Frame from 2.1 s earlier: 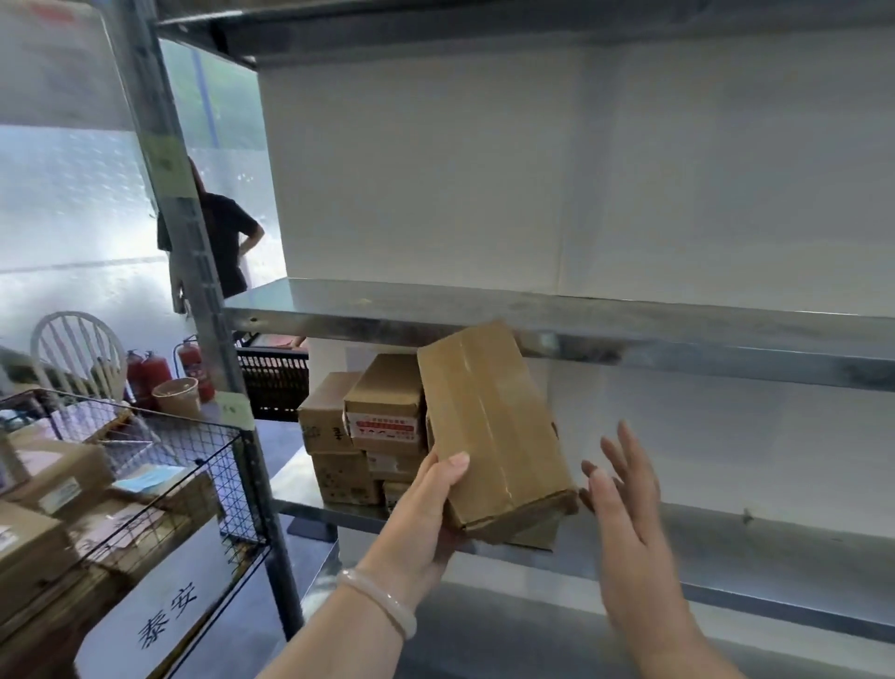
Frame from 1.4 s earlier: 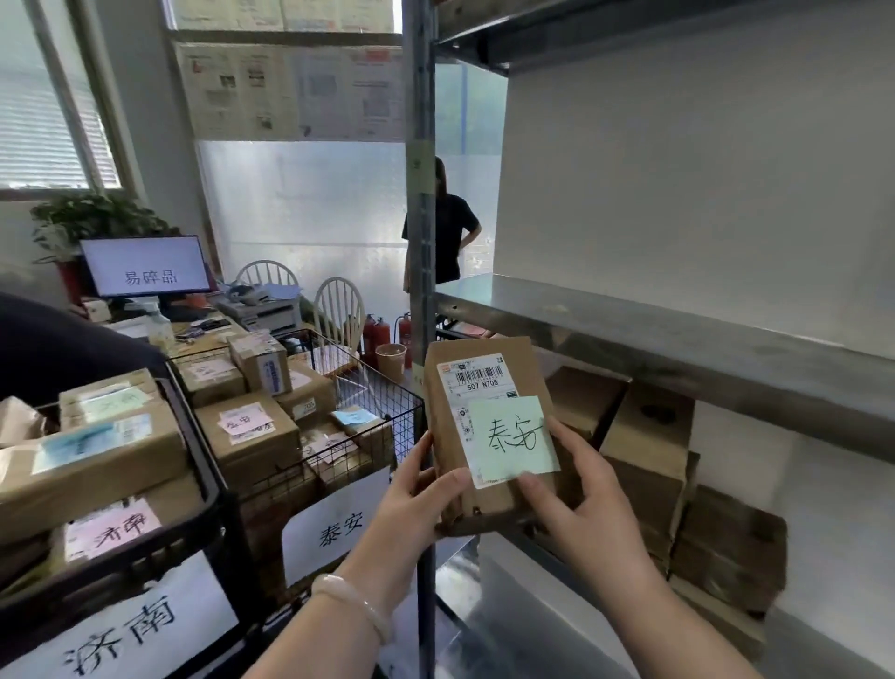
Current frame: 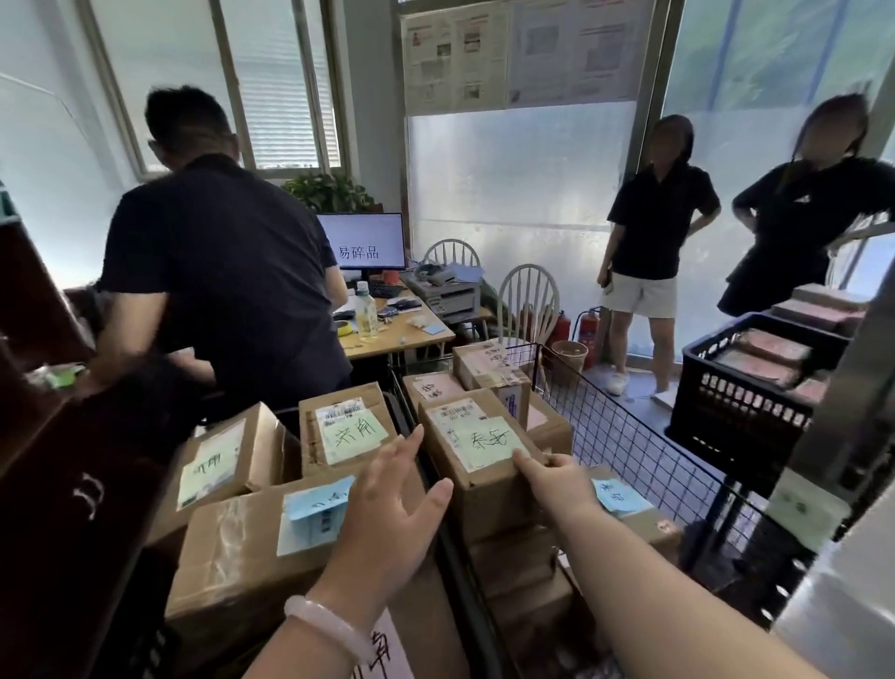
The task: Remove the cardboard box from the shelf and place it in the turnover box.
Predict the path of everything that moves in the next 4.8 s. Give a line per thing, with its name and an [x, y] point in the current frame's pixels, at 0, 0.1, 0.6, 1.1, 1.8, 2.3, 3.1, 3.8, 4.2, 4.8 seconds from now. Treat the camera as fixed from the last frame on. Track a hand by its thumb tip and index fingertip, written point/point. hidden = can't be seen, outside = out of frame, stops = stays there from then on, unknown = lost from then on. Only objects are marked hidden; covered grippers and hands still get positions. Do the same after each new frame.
long cardboard box with pink note: hidden hidden hidden hidden hidden hidden hidden hidden outside [339, 553]
left hand: [445, 475]/[421, 417] [452, 475]/[429, 415] [691, 543]/[675, 450] outside unknown
right hand: [514, 449]/[535, 455] [508, 449]/[523, 455] [719, 581]/[771, 491] outside unknown

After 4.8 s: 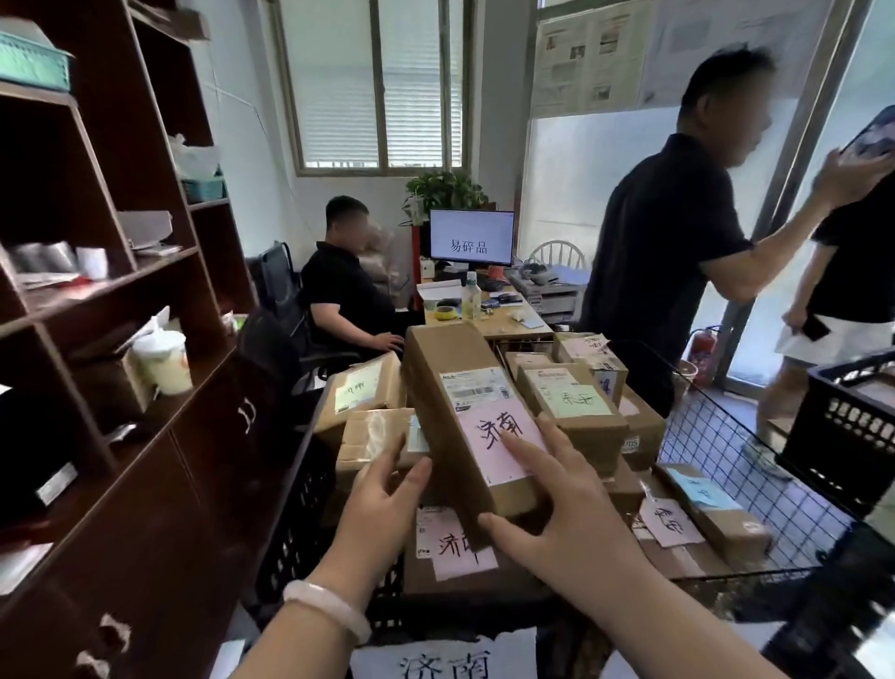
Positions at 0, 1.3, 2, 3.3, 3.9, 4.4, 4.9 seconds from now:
long cardboard box with pink note: [475, 420] [440, 514] [447, 510] stops
left hand: [426, 452]/[407, 421] [313, 447]/[318, 423] [835, 632]/[819, 520] unknown
right hand: [481, 524]/[499, 426] [528, 550]/[472, 490] [867, 675]/outside unknown

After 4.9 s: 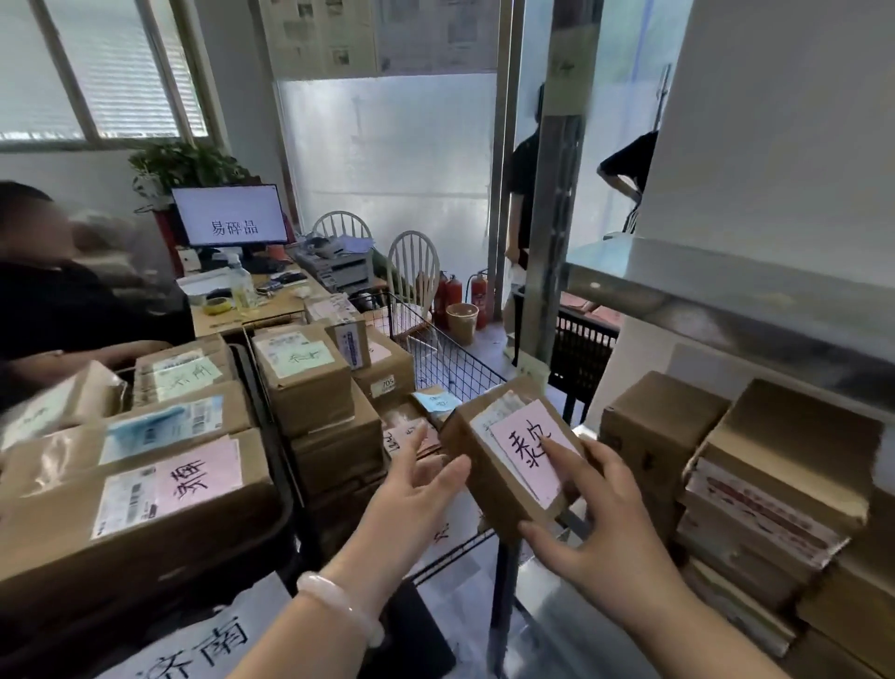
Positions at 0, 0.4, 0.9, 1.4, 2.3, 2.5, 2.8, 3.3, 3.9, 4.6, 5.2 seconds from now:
small cardboard box with pink note: [515, 455] [433, 380] [399, 399] [389, 398] [395, 408] stops
medium cardboard box with pink note: outside outside outside outside outside outside outside outside outside [685, 537] [596, 516]
left hand: [470, 455]/[428, 411] [370, 402]/[350, 341] [373, 396]/[356, 350] [384, 411]/[373, 367] [716, 569]/[718, 476] [800, 626]/[787, 521] outside/[851, 590] outside outside [605, 524]/[605, 485] [522, 519]/[471, 457]
right hand: [520, 537]/[540, 446] [417, 409]/[443, 363] [387, 420]/[399, 382] [389, 416]/[399, 370] [758, 590]/[830, 512] outside outside outside outside [780, 612]/[788, 492] [587, 635]/[602, 496]

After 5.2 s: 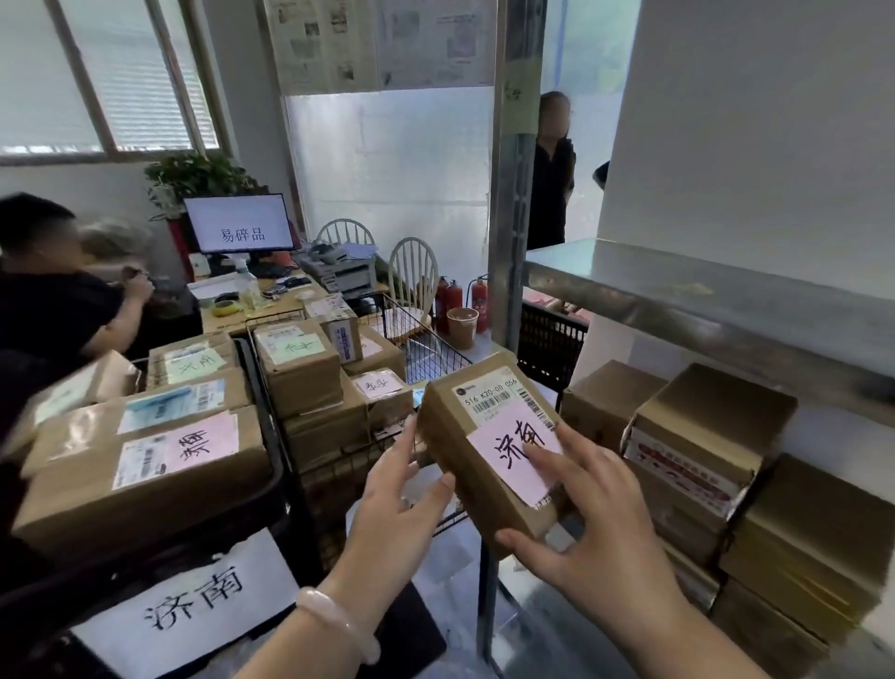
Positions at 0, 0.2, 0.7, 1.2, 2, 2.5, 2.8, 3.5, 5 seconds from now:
medium cardboard box with pink note: [501, 448] [469, 446] [210, 398] [141, 322] [146, 332] [166, 336] stops
yellow-taped cardboard box with pink note: [818, 546] [818, 546] [818, 546] [818, 546] [818, 546] [818, 546] [818, 546] [810, 543] [659, 465]
left hand: [457, 462]/[414, 410] [428, 477]/[390, 416] [163, 469]/[121, 410] [29, 400]/[13, 353] [80, 372]/[69, 325] [310, 389]/[313, 324] [498, 487]/[514, 414] [692, 580]/[699, 507] [641, 484]/[657, 477]
right hand: [499, 546]/[521, 443] [473, 535]/[488, 438] [206, 469]/[248, 385] [108, 347]/[160, 305] [124, 358]/[170, 309] [291, 431]/[329, 359] [486, 508]/[535, 438] [850, 541]/[892, 595] [656, 567]/[774, 471]

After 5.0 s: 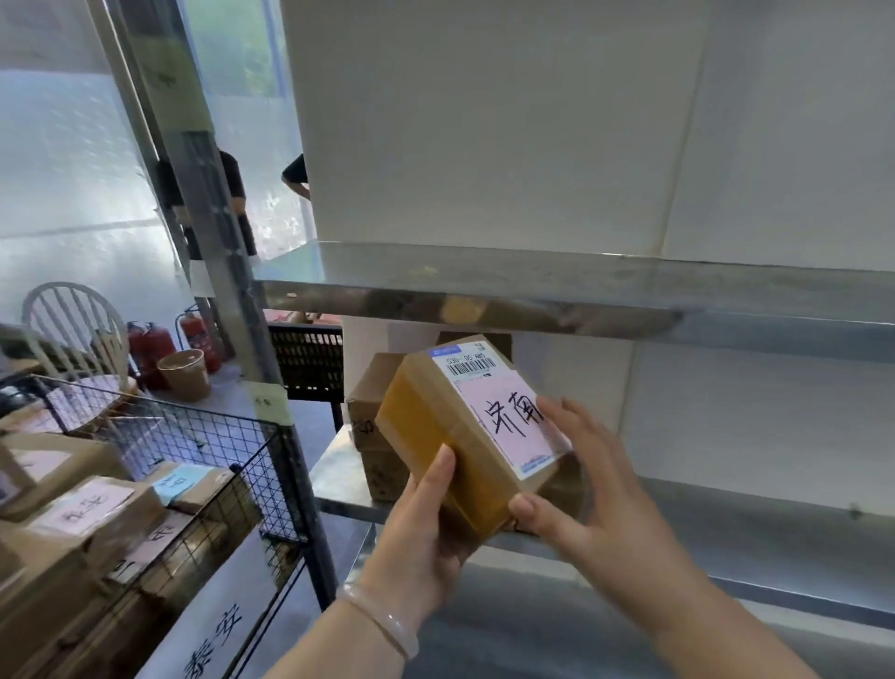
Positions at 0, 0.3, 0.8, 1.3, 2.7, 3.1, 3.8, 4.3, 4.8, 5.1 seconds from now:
yellow-taped cardboard box with pink note: [473, 434] [376, 428] [99, 517] outside outside stops
printed cardboard box with blue note: [562, 490] [562, 490] [562, 490] [562, 490] [562, 490] [562, 490] [569, 466] [618, 489] [349, 567] [140, 654]
left hand: [464, 457]/[461, 440] [361, 448]/[342, 429] outside outside [311, 519]/[277, 434] [461, 500]/[441, 427] [489, 524]/[475, 463] [563, 527]/[555, 470] [385, 579]/[316, 489] [154, 651]/[214, 574]
right hand: [511, 523]/[542, 397] [400, 505]/[419, 398] [136, 593]/[133, 469] outside [324, 543]/[338, 444] [519, 448]/[540, 398] [545, 477]/[566, 449] [569, 570]/[634, 468] [386, 671]/[396, 556] outside/[277, 547]

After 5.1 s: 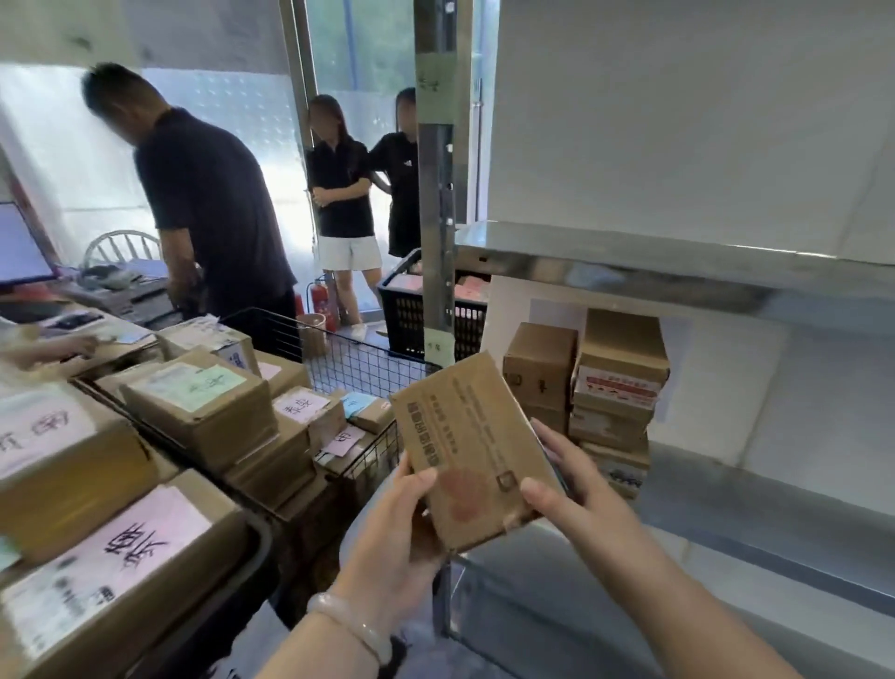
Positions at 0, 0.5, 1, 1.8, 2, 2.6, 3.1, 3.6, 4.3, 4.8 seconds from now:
printed cardboard box with blue note: [475, 448] [340, 470] [311, 402] [131, 261] outside outside outside outside hidden hidden
left hand: [443, 468]/[454, 442] [283, 484]/[251, 412] [225, 493]/[197, 417] [155, 408]/[99, 337] outside outside outside outside [553, 432]/[539, 361] [629, 384]/[608, 333]
right hand: [516, 491]/[536, 414] [347, 556]/[382, 444] [322, 458]/[354, 384] [169, 326]/[187, 250] [4, 384]/[27, 276] outside outside outside [545, 444]/[577, 367] [646, 342]/[668, 350]

